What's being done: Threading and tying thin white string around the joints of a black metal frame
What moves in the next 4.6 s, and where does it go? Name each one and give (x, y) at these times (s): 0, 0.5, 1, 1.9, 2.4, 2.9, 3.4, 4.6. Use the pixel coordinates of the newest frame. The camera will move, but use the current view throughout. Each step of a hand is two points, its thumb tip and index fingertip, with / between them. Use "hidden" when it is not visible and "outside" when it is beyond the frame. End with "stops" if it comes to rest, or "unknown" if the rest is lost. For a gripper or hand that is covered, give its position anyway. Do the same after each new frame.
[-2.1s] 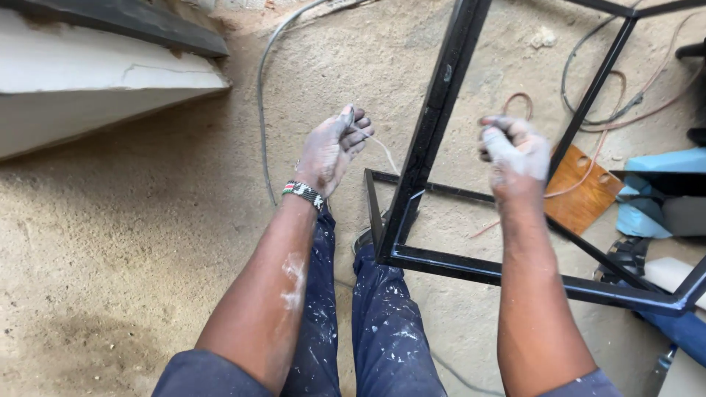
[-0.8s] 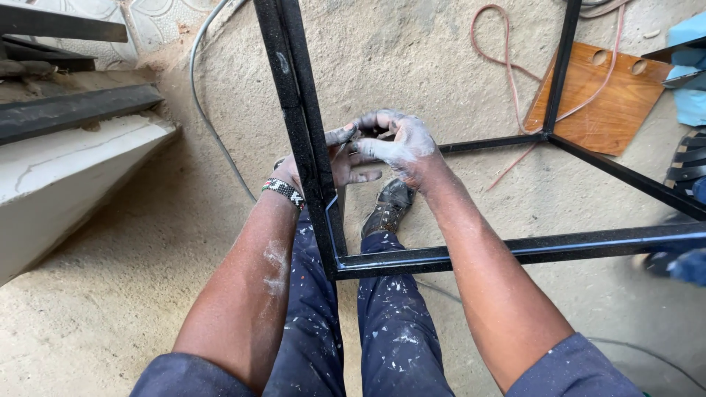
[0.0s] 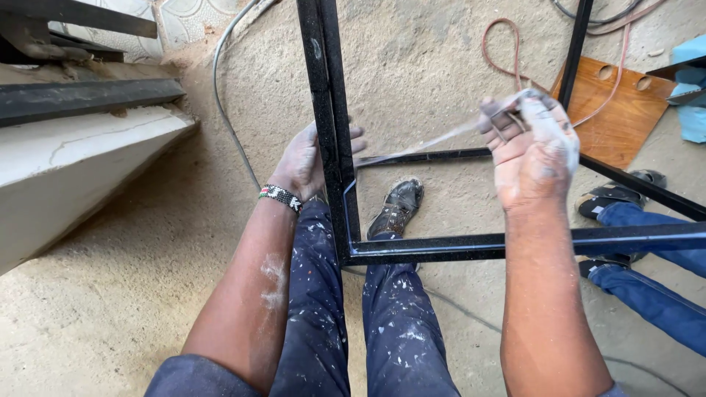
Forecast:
thin white string: (441, 138) (494, 126) (445, 138) (342, 221) (365, 260) (370, 241) (370, 247) (365, 237)
small wooden toothpick: hidden hidden hidden (360, 195) (382, 201) (404, 206) (374, 217) (387, 215)
left hand: (330, 121)/(344, 118) (359, 170)/(345, 130) (326, 192)/(323, 183) (349, 270)/(328, 229) (329, 227)/(345, 232) (350, 246)/(354, 253) (383, 283)/(382, 279) (385, 263)/(384, 259)
right hand: (534, 94)/(532, 97) (630, 88)/(616, 89) (566, 112)/(576, 103) (350, 227)/(349, 220) (377, 298)/(382, 291) (397, 232)/(399, 223) (363, 234)/(371, 229) (373, 233)/(379, 229)

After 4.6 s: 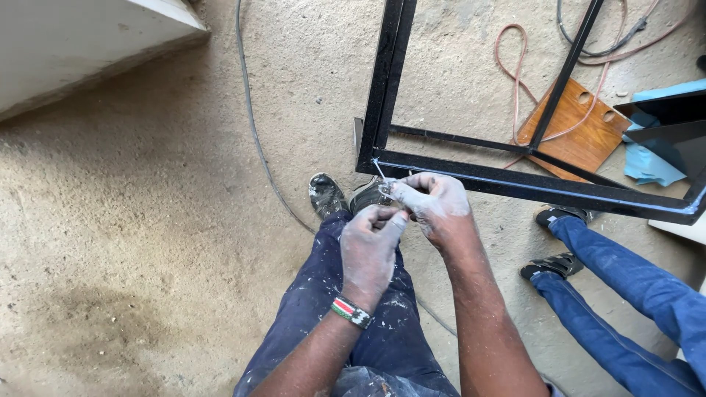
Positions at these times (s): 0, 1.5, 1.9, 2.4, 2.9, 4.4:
thin white string: (385, 191) (425, 165) (422, 153) (393, 123) (469, 133) (457, 118)
small wooden toothpick: (410, 173) (443, 145) (448, 136) hidden hidden hidden
left hand: (406, 218)/(401, 216) (371, 159)/(364, 152) (384, 134)/(381, 129) (384, 108)/(380, 106) (391, 167)/(401, 146) (457, 136)/(442, 99)
right hand: (394, 188)/(397, 187) (435, 165)/(434, 162) (424, 161)/(427, 151) (403, 152)/(399, 144) (490, 134)/(492, 124) (450, 153)/(455, 135)

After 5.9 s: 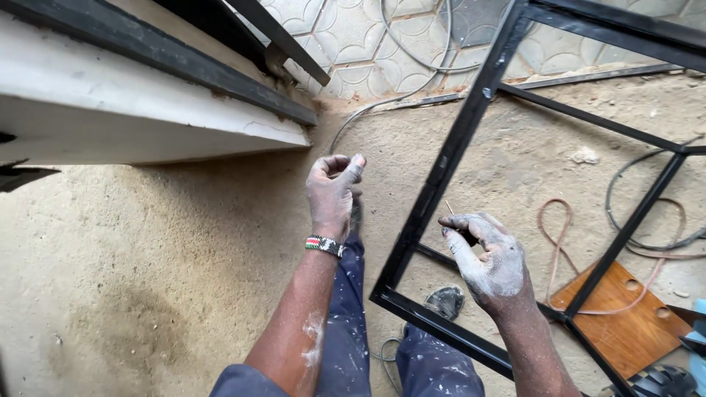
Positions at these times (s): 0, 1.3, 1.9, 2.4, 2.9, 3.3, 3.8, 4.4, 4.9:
small wooden toothpick: (449, 208) hidden hidden hidden (435, 288) (428, 301) (422, 301) (415, 299) (428, 293)
left hand: (363, 159)/(347, 161) (399, 157)/(387, 183) (360, 220)/(385, 261) (462, 332)/(487, 344) (364, 281)/(382, 286) (365, 273)/(382, 271) (378, 262)/(396, 263) (384, 258)/(397, 259) (386, 277)/(380, 259)
right hand: (446, 233)/(442, 223) (494, 178)/(475, 202) (534, 270)/(513, 312) (484, 281)/(484, 271) (445, 297)/(438, 287) (438, 307)/(430, 298) (432, 308)/(430, 301) (424, 306)/(422, 301) (437, 302)/(435, 297)

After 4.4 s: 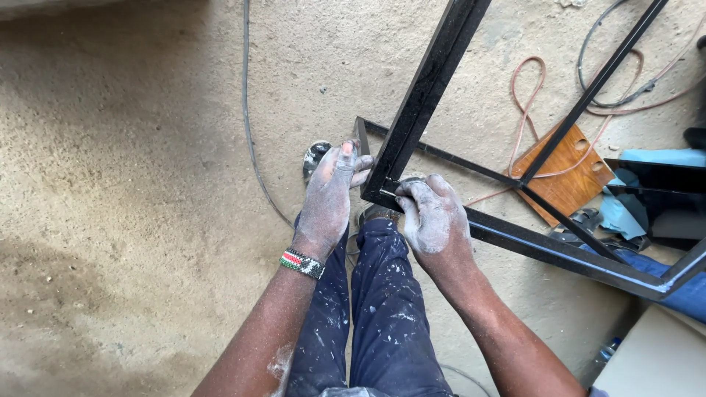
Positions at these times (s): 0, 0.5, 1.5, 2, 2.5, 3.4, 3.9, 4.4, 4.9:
small wooden toothpick: (388, 194) (407, 187) (375, 164) (365, 161) (326, 197) (341, 213) (489, 182) (456, 181) (427, 181)
left hand: (347, 146)/(359, 143) (354, 173)/(339, 147) (302, 150)/(341, 126) (292, 134)/(283, 94) (297, 138)/(290, 129) (364, 204)/(351, 190) (409, 208)/(412, 197) (360, 204)/(339, 185) (367, 205)/(348, 179)
right hand: (400, 202)/(397, 196) (418, 198)/(416, 192) (384, 181)/(384, 173) (379, 175)/(379, 165) (332, 204)/(334, 195) (351, 224)/(343, 214) (506, 203)/(505, 189) (471, 179)/(452, 164) (435, 178)/(423, 170)

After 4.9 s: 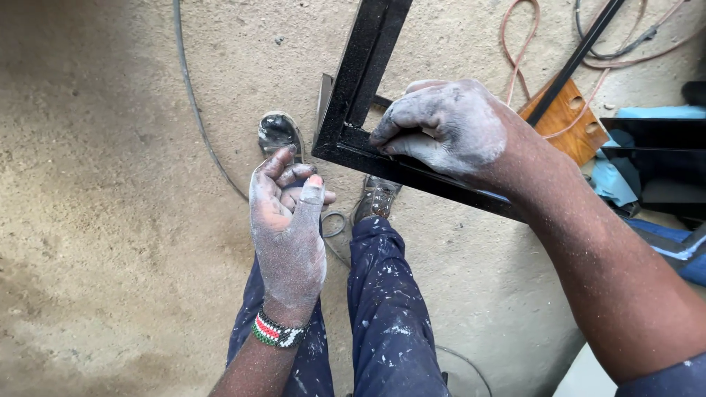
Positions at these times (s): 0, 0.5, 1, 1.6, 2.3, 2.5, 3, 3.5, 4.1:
small wooden toothpick: (388, 156) (394, 152) (405, 156) (434, 146) (384, 155) (366, 162) (341, 160) hidden hidden
left hand: (315, 187)/(291, 154) (327, 185)/(309, 149) (355, 164)/(343, 129) (392, 185)/(394, 162) (361, 149)/(350, 117) (320, 140)/(317, 111) (297, 134)/(297, 111) (313, 137)/(314, 126) (326, 150)/(327, 133)
right hand: (398, 151)/(382, 140) (404, 145)/(384, 131) (411, 149)/(392, 134) (442, 134)/(423, 119) (389, 144)/(382, 137) (368, 151)/(362, 146) (339, 150)/(335, 144) (355, 155)/(333, 144) (355, 148)/(350, 137)

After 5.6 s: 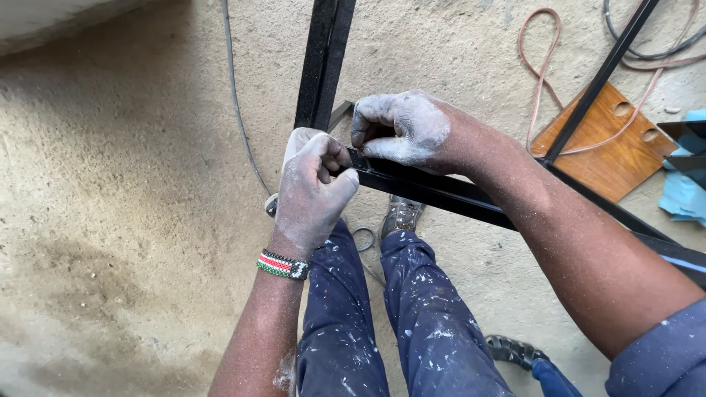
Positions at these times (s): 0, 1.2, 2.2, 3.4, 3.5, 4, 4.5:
small wooden toothpick: (366, 161) hidden (423, 175) hidden hidden (543, 172) hidden
thin white string: hidden (383, 175) (410, 186) (454, 157) (462, 184) (503, 151) (558, 132)
left hand: (351, 177)/(347, 165) (363, 167)/(359, 171) (404, 193)/(400, 166) (436, 189)/(434, 157) (438, 209)/(445, 178) (464, 169)/(463, 159) (538, 171)/(538, 156)
right hand: (368, 153)/(366, 145) (432, 149)/(413, 140) (424, 152)/(423, 156) (480, 177)/(481, 173) (499, 172)/(495, 167) (533, 183)/(527, 159) (460, 214)/(454, 209)

